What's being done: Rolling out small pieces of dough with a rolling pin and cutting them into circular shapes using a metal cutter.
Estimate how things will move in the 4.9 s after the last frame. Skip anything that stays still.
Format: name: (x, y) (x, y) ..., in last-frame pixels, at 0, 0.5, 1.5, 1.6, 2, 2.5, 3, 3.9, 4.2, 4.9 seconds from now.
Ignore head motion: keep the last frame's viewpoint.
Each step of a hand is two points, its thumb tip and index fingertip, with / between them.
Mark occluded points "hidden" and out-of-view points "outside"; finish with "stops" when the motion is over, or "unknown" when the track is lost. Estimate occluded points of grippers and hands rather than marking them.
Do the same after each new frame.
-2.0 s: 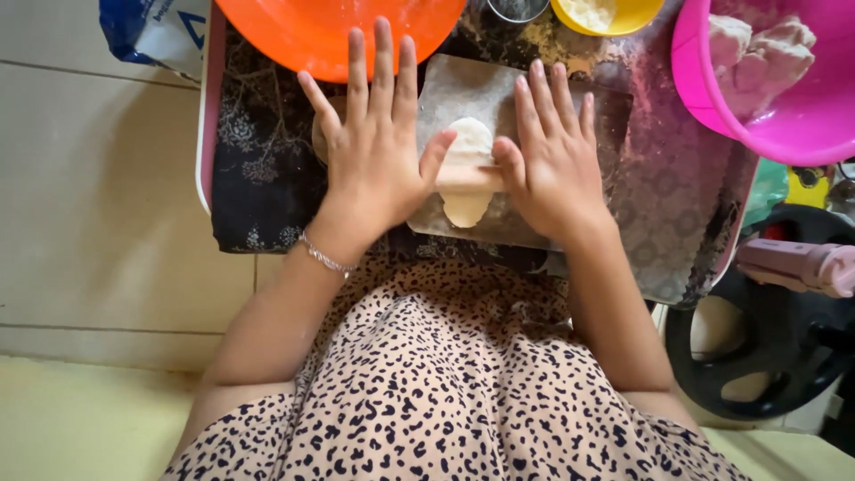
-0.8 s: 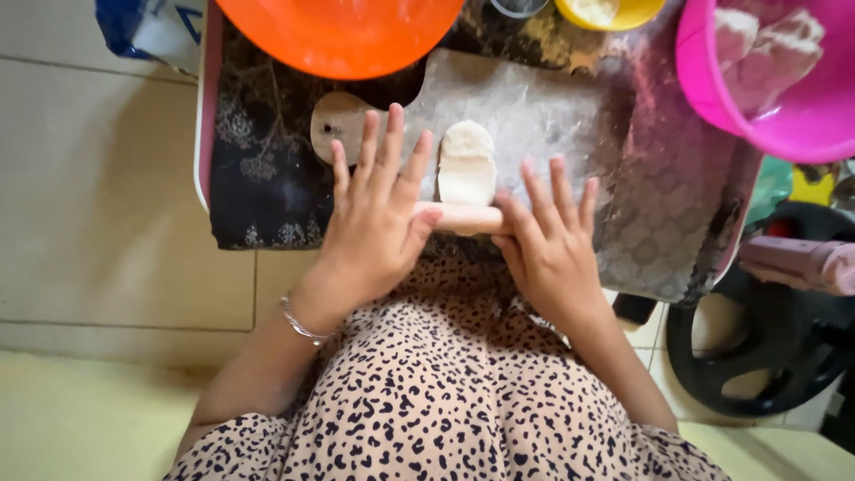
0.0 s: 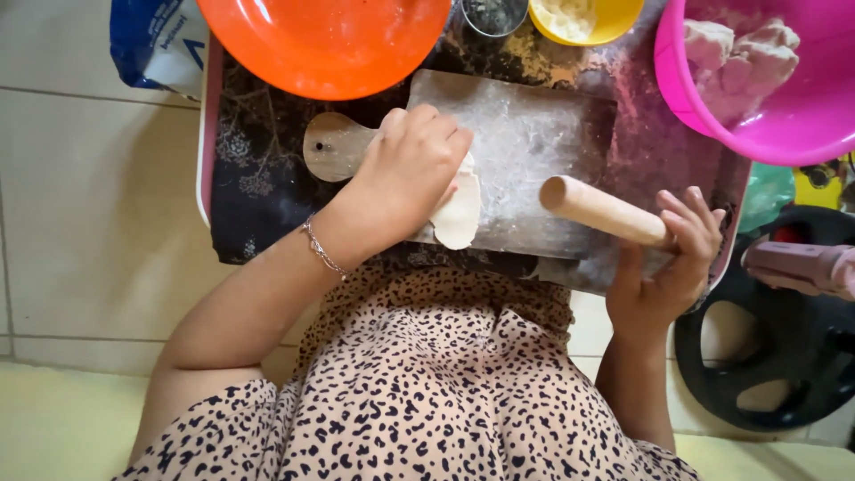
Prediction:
wooden rolling pin: (615, 216) (642, 202) (428, 145) (429, 140) (436, 138) (435, 148) (438, 152) (438, 159) (440, 162) (441, 170)
flattened piece of dough: (457, 198) (506, 158) (446, 143) (445, 141) (439, 138) stops
left hand: (448, 175)/(456, 148) (482, 137)/(480, 132) (393, 102)/(341, 46) (401, 101)/(345, 29) (379, 105)/(350, 18) (392, 125)/(355, 48) (400, 128)/(356, 56) (408, 159)/(379, 90) (409, 162)/(377, 94) (417, 180)/(378, 114)
right hand: (628, 228)/(663, 218) (642, 224)/(681, 210) (493, 159)/(486, 124) (488, 138)/(481, 109) (492, 111)/(499, 49) (475, 102)/(498, 58) (477, 111)/(501, 59) (479, 137)/(503, 74) (482, 141)/(506, 78) (485, 158)/(510, 97)

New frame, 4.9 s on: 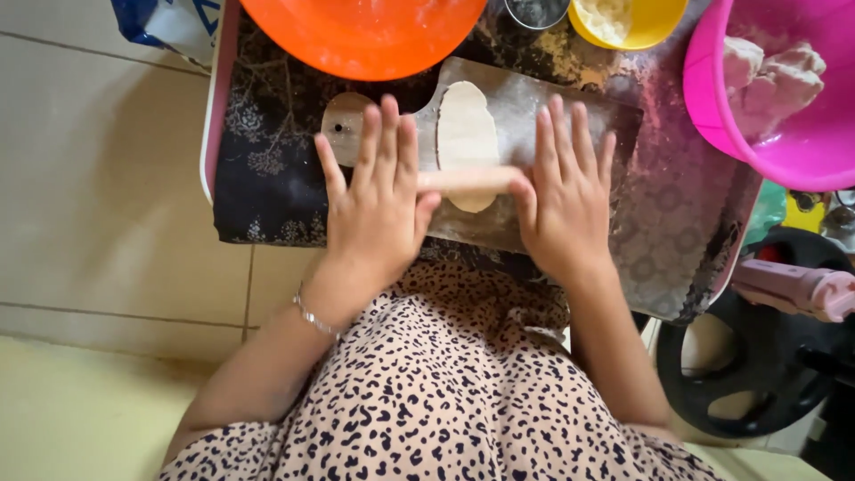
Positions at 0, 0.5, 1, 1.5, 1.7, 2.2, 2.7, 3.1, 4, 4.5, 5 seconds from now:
wooden rolling pin: (465, 180) (466, 161) (468, 166) (466, 190) (464, 203) (463, 216) (681, 199) (712, 208) (484, 157) (494, 145) (491, 151)
flattened piece of dough: (468, 146) (466, 148) (465, 152) (464, 155) (464, 160) (471, 162) (476, 180) (552, 195) (504, 151) (497, 143) (493, 139)
left hand: (438, 188)/(404, 117) (435, 109)/(390, 34) (409, 106)/(379, 18) (448, 155)/(405, 78) (447, 178)/(407, 102) (444, 168)/(418, 97) (471, 160)/(485, 96) (555, 185)/(626, 125) (462, 92)/(426, 16) (462, 75)/outside (469, 98)/(447, 12)
right hand: (513, 173)/(544, 112) (514, 113)/(538, 64) (516, 141)/(531, 60) (498, 159)/(524, 96) (498, 180)/(523, 117) (504, 230)/(511, 196) (666, 243)/(702, 218) (690, 248)/(723, 225) (535, 180)/(542, 141) (550, 95)/(571, 53) (538, 113)/(565, 58)

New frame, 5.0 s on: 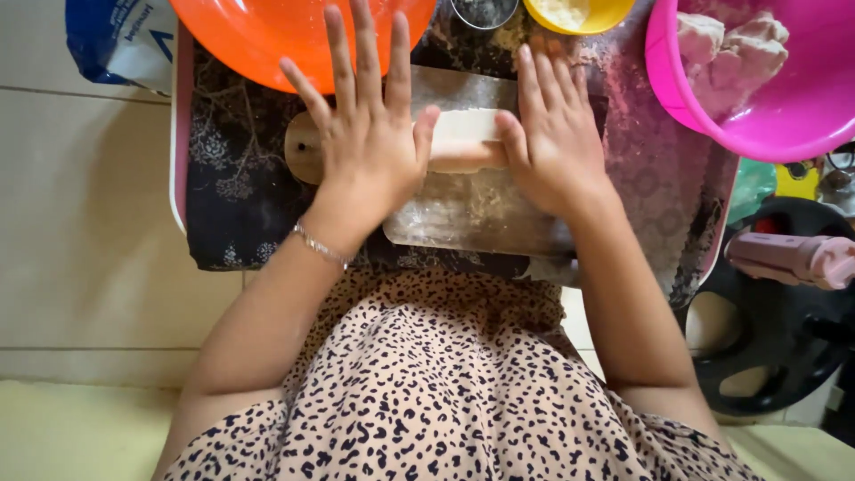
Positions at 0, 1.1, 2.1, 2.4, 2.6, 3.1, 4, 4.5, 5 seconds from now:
wooden rolling pin: (462, 152) (459, 162) (459, 159) (459, 194) (458, 216) (460, 165) (468, 126) (461, 191) (696, 201)
flattened piece of dough: (462, 140) (463, 139) (462, 143) (463, 151) (462, 159) (467, 152) (469, 123) (474, 147) (505, 167)
left hand: (434, 101)/(399, 18) (440, 121)/(405, 39) (442, 103)/(404, 22) (449, 186)/(411, 103) (430, 226)/(408, 176) (432, 169)/(408, 137) (461, 25)/outside (476, 45)/(483, 15) (510, 138)/(511, 138)
right hand: (504, 109)/(527, 51) (501, 124)/(523, 68) (497, 110)/(521, 56) (498, 185)/(525, 116) (501, 226)/(514, 175) (517, 165)/(527, 134) (503, 64)/outside (509, 215)/(525, 187) (698, 251)/(723, 237)

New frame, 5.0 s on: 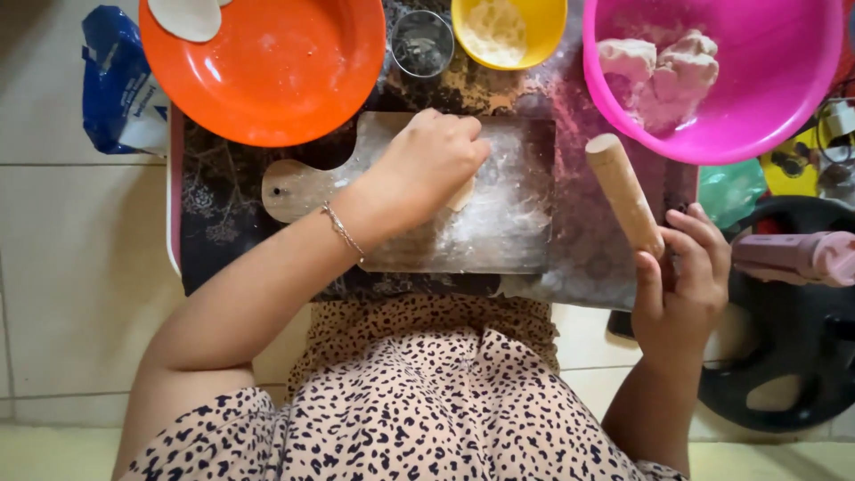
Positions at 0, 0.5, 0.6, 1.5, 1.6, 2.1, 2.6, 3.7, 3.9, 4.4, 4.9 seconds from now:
wooden rolling pin: (628, 203) (609, 181) (554, 168) (442, 177) (442, 181) (447, 186) (446, 189) (446, 201) (449, 205) (452, 218) (452, 245)
flattened piece of dough: (457, 191) (452, 177) (451, 180) (448, 176) (448, 180) (453, 184) (449, 169) (451, 179) (450, 173) (450, 179) (449, 186)
left hand: (457, 165)/(457, 165) (414, 173)/(399, 131) (401, 187)/(390, 158) (403, 126)/(357, 57) (403, 123)/(356, 55) (410, 140)/(365, 74) (415, 155)/(367, 90) (419, 170)/(374, 108) (421, 188)/(381, 126) (421, 205)/(383, 146) (419, 251)/(407, 219)
right hand: (638, 249)/(656, 233) (615, 228)/(632, 209) (571, 213)/(587, 189) (492, 138)/(508, 93) (491, 135)/(508, 92) (489, 147)/(508, 101) (487, 164)/(510, 110) (490, 184)/(513, 130) (490, 198)/(514, 142) (492, 220)/(515, 165) (499, 251)/(503, 219)

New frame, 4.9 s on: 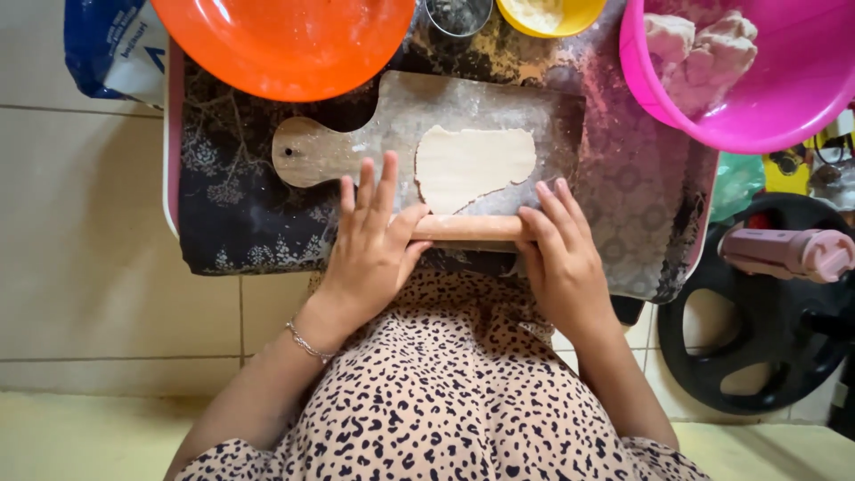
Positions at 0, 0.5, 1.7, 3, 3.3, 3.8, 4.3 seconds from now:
wooden rolling pin: (470, 228) (442, 167) (448, 165) (447, 204) (449, 166) (448, 216) (450, 158)
left hand: (433, 232)/(425, 198) (412, 163)/(388, 113) (424, 92)/(377, 16) (419, 178)/(387, 108) (413, 105)/(376, 25) (427, 207)/(392, 136) (422, 79)/outside
right hand: (519, 238)/(527, 205) (487, 160)/(501, 127) (476, 118)/(501, 57) (484, 189)/(503, 131) (485, 118)/(513, 54) (487, 215)/(510, 154) (482, 99)/(510, 27)

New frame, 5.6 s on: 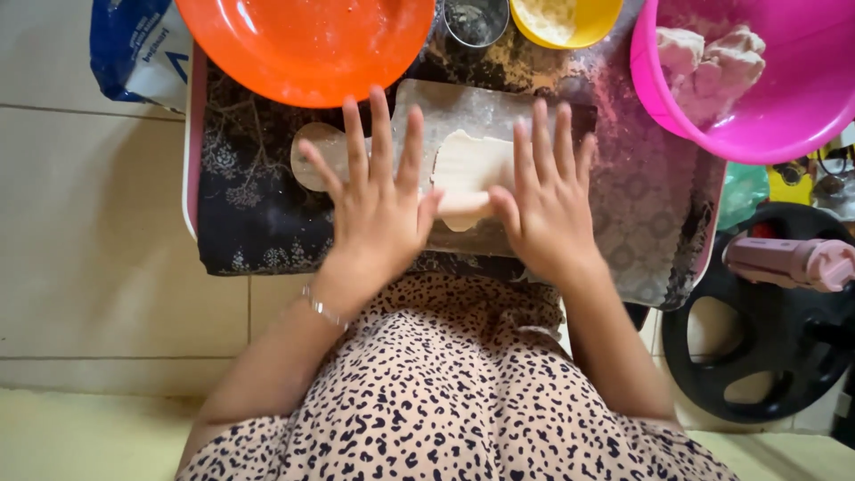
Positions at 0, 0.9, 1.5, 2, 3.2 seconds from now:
wooden rolling pin: (462, 204) (486, 185) (490, 150) (492, 164) (501, 158)
left hand: (444, 182)/(413, 112) (440, 152)/(432, 105) (482, 64)/outside (480, 107)/(433, 32) (495, 78)/outside
right hand: (491, 186)/(521, 119) (540, 158)/(566, 120) (543, 86)/(595, 45) (535, 124)/(601, 76) (531, 116)/(584, 47)

